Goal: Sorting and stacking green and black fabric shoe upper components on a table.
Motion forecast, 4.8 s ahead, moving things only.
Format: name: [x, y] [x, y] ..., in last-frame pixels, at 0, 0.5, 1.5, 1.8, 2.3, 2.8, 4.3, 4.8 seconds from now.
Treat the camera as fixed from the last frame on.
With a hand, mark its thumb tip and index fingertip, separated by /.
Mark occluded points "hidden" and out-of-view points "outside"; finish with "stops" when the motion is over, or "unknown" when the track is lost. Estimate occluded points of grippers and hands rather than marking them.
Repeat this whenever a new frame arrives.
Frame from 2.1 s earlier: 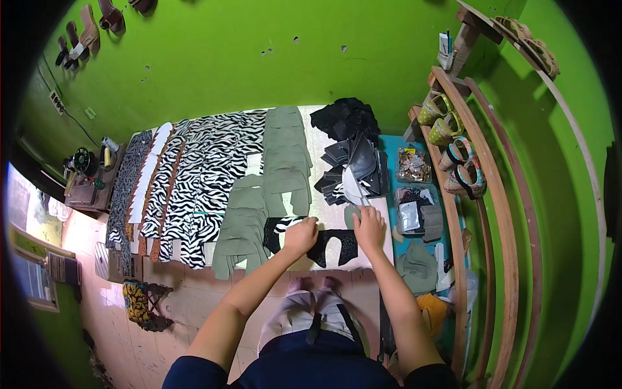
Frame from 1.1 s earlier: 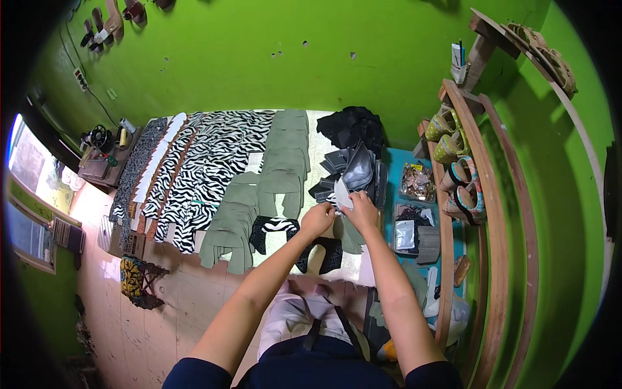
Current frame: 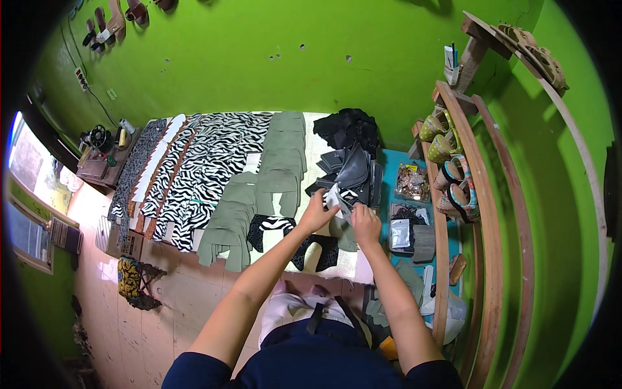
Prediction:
black patterned U-shaped shoe upper: [328, 248] [328, 248] [328, 248] [328, 248] [321, 262] [285, 253] [278, 241] [286, 252]
zebra-print fabric piece: [345, 207] [358, 183] [319, 241] [319, 240] [315, 248] [278, 235] stops
zebra-print fabric piece: [331, 197] [332, 199] [314, 199] stops
left hand: [339, 206]/[323, 188] [333, 195]/[314, 182] [307, 243]/[305, 235] [308, 243]/[304, 237] [303, 248]/[301, 244] [268, 240]/[264, 226] [274, 253]/[274, 237] [325, 171]/[324, 167]
right hand: [354, 211]/[356, 207] [372, 187]/[372, 185] [332, 246]/[334, 235] [330, 247]/[331, 233] [325, 252]/[328, 246] [292, 240]/[298, 242] [282, 249]/[285, 239] [347, 167]/[343, 163]

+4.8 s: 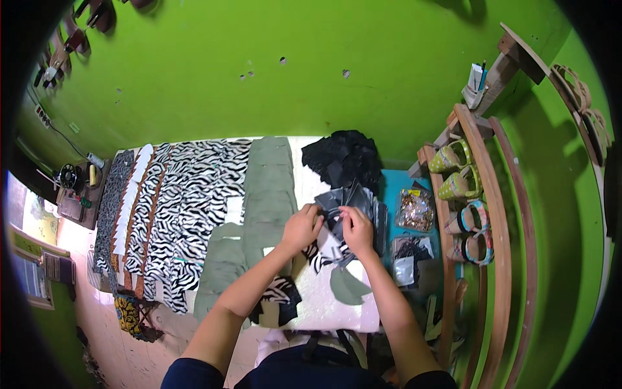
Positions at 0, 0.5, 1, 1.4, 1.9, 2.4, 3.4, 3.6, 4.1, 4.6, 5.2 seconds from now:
zebra-print fabric piece: [314, 256] [314, 256] [314, 256] [314, 256] [314, 256] [314, 256] [314, 256] [314, 256] [314, 256] [307, 247] [313, 289]
black patterned U-shaped shoe upper: hidden [326, 151] [342, 148] [327, 195] [313, 304] [322, 314] [331, 327] stops
green curved fabric pieces: [349, 286] [349, 286] [349, 286] [349, 286] [349, 286] [347, 280] [341, 277] [347, 276] [354, 277] [363, 278] [363, 278]
left hand: [321, 218]/[319, 210] [324, 182]/[324, 170] [339, 150]/[337, 133] [307, 192]/[303, 188] [298, 295]/[297, 296] [307, 289]/[306, 279] [334, 279]/[330, 271] [336, 274]/[333, 266] [314, 264]/[310, 256] [301, 261]/[297, 252] [310, 290]/[304, 286]
right hand: [347, 214]/[342, 209] [336, 153]/[349, 146] [346, 150]/[342, 146] [347, 195]/[346, 187] [332, 286]/[333, 279] [353, 271]/[370, 259] [337, 279]/[347, 261] [343, 275]/[349, 265] [337, 265]/[346, 252] [309, 254]/[319, 241] [320, 286]/[320, 278]

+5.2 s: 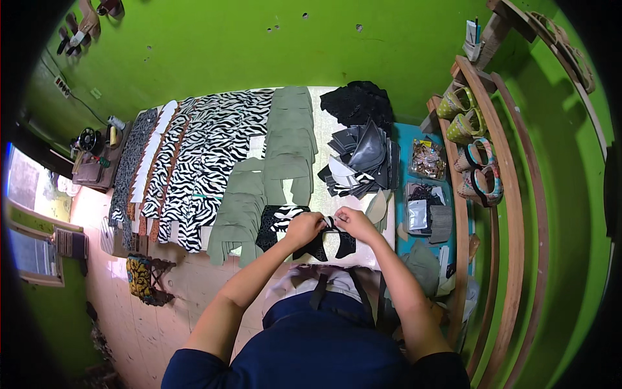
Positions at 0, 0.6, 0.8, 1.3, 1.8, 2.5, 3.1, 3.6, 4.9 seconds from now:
zebra-print fabric piece: [328, 223] [330, 227] [332, 229] [332, 234] [289, 230] [290, 224] [284, 230] stops
black patterned U-shaped shoe upper: [345, 242] [345, 242] [345, 242] [343, 247] [292, 255] [281, 241] [302, 249] stops
black patterned U-shaped shoe upper: hidden hidden hidden hidden hidden hidden hidden [345, 102] [345, 156]
left hand: [326, 224]/[320, 221] [322, 232]/[323, 222] [322, 232]/[324, 222] [323, 236]/[318, 231] [277, 235]/[272, 224] [284, 251]/[284, 231] [332, 163]/[327, 164] [351, 122]/[344, 126] [323, 164]/[322, 164]
right hand: [335, 222]/[336, 215] [339, 230]/[340, 216] [339, 231]/[342, 218] [344, 235]/[344, 227] [302, 236]/[305, 225] [289, 247]/[294, 229] [359, 148]/[360, 149] [364, 112]/[371, 111] [368, 148]/[365, 145]

